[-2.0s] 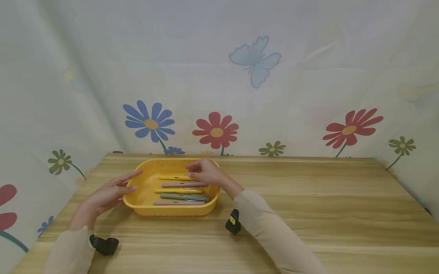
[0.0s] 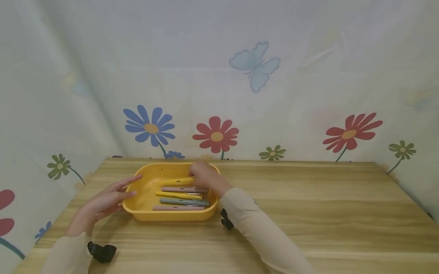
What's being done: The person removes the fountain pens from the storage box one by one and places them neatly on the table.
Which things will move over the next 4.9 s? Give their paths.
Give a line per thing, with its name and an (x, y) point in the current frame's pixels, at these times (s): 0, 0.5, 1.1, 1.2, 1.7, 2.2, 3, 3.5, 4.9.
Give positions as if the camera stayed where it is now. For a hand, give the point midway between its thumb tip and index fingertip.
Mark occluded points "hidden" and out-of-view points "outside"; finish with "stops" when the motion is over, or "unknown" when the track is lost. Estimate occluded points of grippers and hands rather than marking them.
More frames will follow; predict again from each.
yellow fountain pen: (182, 181) (195, 167) (225, 161) (230, 160) (244, 163) (250, 169) stops
right hand: (194, 178) (206, 165) (233, 161) (237, 161) (250, 163) (257, 167) (253, 171) (253, 172) (241, 159)

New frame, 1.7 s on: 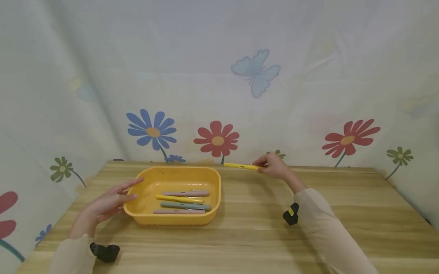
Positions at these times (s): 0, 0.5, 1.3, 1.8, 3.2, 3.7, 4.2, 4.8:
yellow fountain pen: (244, 167) (250, 173) (248, 175) (247, 176) stops
right hand: (250, 167) (257, 171) (253, 174) (253, 176) (242, 163) (225, 171) (202, 178) (187, 182)

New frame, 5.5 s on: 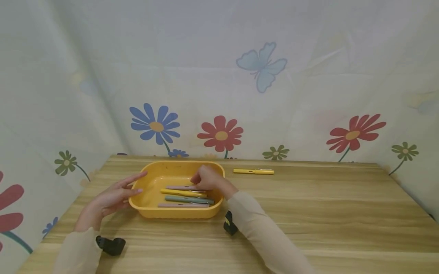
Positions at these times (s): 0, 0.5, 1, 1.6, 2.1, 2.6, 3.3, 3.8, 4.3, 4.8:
pink fountain pen: (188, 187) (189, 187) (187, 183) (193, 175) (204, 167) (224, 162) (245, 164) (251, 168) (254, 173) (253, 176)
right hand: (189, 184) (191, 185) (191, 181) (198, 171) (210, 164) (229, 161) (248, 163) (256, 167) (256, 171) (255, 174)

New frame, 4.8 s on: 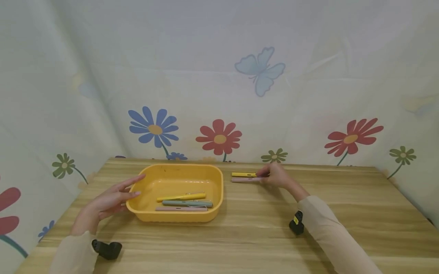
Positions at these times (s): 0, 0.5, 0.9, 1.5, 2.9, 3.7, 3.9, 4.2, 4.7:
right hand: (254, 177) (253, 179) (253, 180) (252, 180) (248, 180) (255, 172) (255, 168) (250, 165) (232, 168)

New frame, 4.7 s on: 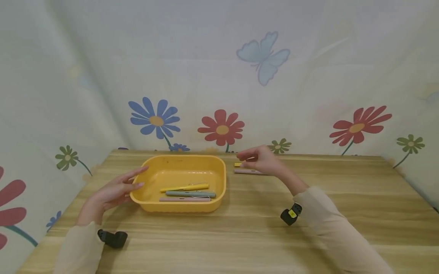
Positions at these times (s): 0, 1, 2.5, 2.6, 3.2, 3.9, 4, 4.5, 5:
yellow fountain pen: (185, 188) (185, 188) (184, 189) (184, 189) (185, 184) (197, 169) (201, 168) (218, 163) (239, 162)
right hand: (235, 160) (193, 173) (187, 184) (187, 185) (190, 181) (203, 166) (206, 166) (223, 162) (243, 162)

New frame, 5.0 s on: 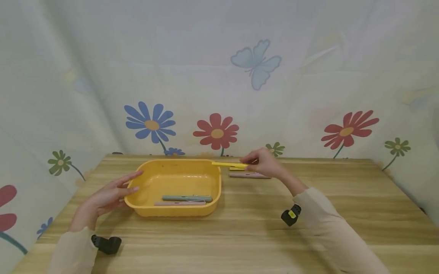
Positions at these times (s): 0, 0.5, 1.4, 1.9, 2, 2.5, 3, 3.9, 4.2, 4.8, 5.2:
yellow fountain pen: (234, 165) (246, 170) (249, 180) (248, 182) stops
right hand: (238, 165) (250, 170) (253, 179) (252, 181) (252, 181) (251, 182) (251, 183) (231, 171) (219, 172) (193, 181) (184, 188)

